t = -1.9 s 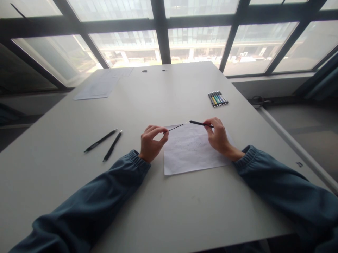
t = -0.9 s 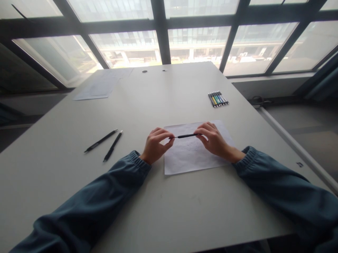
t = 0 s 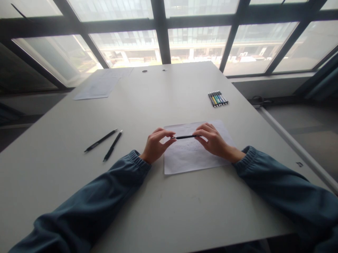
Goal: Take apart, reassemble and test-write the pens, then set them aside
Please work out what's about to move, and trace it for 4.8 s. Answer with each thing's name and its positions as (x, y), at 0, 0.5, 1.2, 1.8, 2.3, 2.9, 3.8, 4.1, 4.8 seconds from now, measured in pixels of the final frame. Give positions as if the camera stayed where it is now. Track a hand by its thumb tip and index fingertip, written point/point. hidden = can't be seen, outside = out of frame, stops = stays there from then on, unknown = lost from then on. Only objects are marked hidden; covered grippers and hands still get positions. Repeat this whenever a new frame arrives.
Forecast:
left hand: (176, 140)/(175, 134) (178, 142)/(175, 137) (178, 142)/(176, 138) (171, 135)/(170, 144) (177, 139)/(173, 141) (180, 144)/(175, 132) (175, 138)/(172, 142) (176, 139)/(174, 139) (172, 135)/(171, 144)

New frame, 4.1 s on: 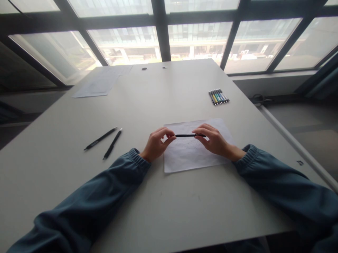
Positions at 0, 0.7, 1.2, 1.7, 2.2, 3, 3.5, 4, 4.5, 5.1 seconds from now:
black click pen: (189, 135) (189, 135) (189, 136) (189, 136) (189, 135) (190, 135) (191, 134) (210, 124) (212, 130) (212, 126)
left hand: (177, 137)/(174, 137) (172, 133)/(171, 142) (176, 136)/(173, 144) (177, 139)/(177, 137) (173, 134)/(174, 140) (177, 139)/(176, 138) (177, 138)/(176, 136) stops
right hand: (197, 137)/(192, 134) (196, 137)/(192, 135) (197, 137)/(192, 135) (197, 137)/(192, 135) (197, 137)/(193, 135) (198, 137)/(193, 135) (196, 135)/(197, 132) (216, 112)/(215, 116) (221, 111)/(220, 124) (227, 110)/(211, 117)

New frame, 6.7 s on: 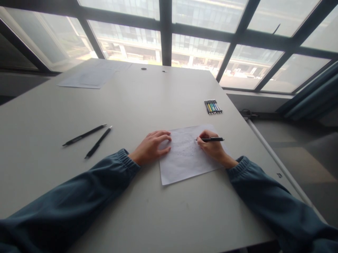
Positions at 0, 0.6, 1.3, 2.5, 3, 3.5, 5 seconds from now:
black click pen: (210, 140) (206, 139) (189, 144) (179, 135) (179, 131) (202, 112) (204, 108)
left hand: (170, 148)/(171, 143) (170, 145)/(172, 137) (173, 147)/(173, 145) (163, 134)/(162, 134) (162, 133)/(161, 128) (169, 146)/(172, 140) (169, 147)/(172, 141)
right hand: (198, 138)/(200, 141) (202, 137)/(197, 135) (190, 146)/(188, 144) (195, 140)/(193, 139) (198, 135)/(195, 139) (209, 116)/(208, 118) (205, 115)/(207, 115)

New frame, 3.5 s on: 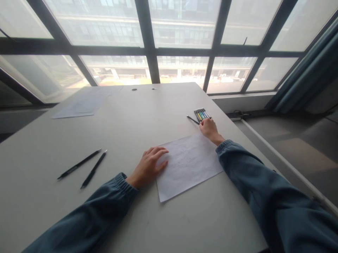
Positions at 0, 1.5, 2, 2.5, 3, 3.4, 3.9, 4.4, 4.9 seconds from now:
black click pen: (94, 169) (94, 169) (94, 169) (94, 169) (94, 169) (94, 169) (113, 164) (132, 159) (152, 153)
left hand: (167, 161)/(169, 153) (167, 161)/(170, 154) (165, 160)/(169, 154) (161, 157)/(166, 152) (164, 159)/(166, 153) (159, 157)/(161, 150) (112, 151)/(109, 151) (106, 157)/(108, 153) (146, 145)/(145, 144)
right hand: (201, 124)/(201, 126) (198, 123)/(200, 123) (200, 127)/(199, 129) (190, 143)/(187, 145) stops

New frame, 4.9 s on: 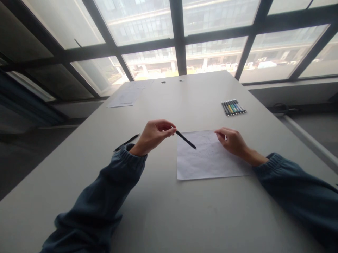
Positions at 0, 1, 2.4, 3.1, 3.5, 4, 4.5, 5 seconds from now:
black click pen: (184, 138) (204, 135) stops
left hand: (178, 131)/(176, 130) (188, 138)/(186, 136) stops

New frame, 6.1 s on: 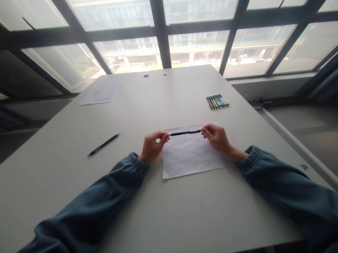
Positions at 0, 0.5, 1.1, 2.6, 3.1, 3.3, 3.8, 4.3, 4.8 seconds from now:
left hand: (169, 135)/(169, 139) (169, 135)/(169, 140) (169, 135)/(169, 141) (169, 134)/(168, 143) (169, 134)/(168, 144) (169, 134)/(168, 144) (170, 136)/(169, 142) (173, 139)/(170, 129) (172, 137)/(171, 136)

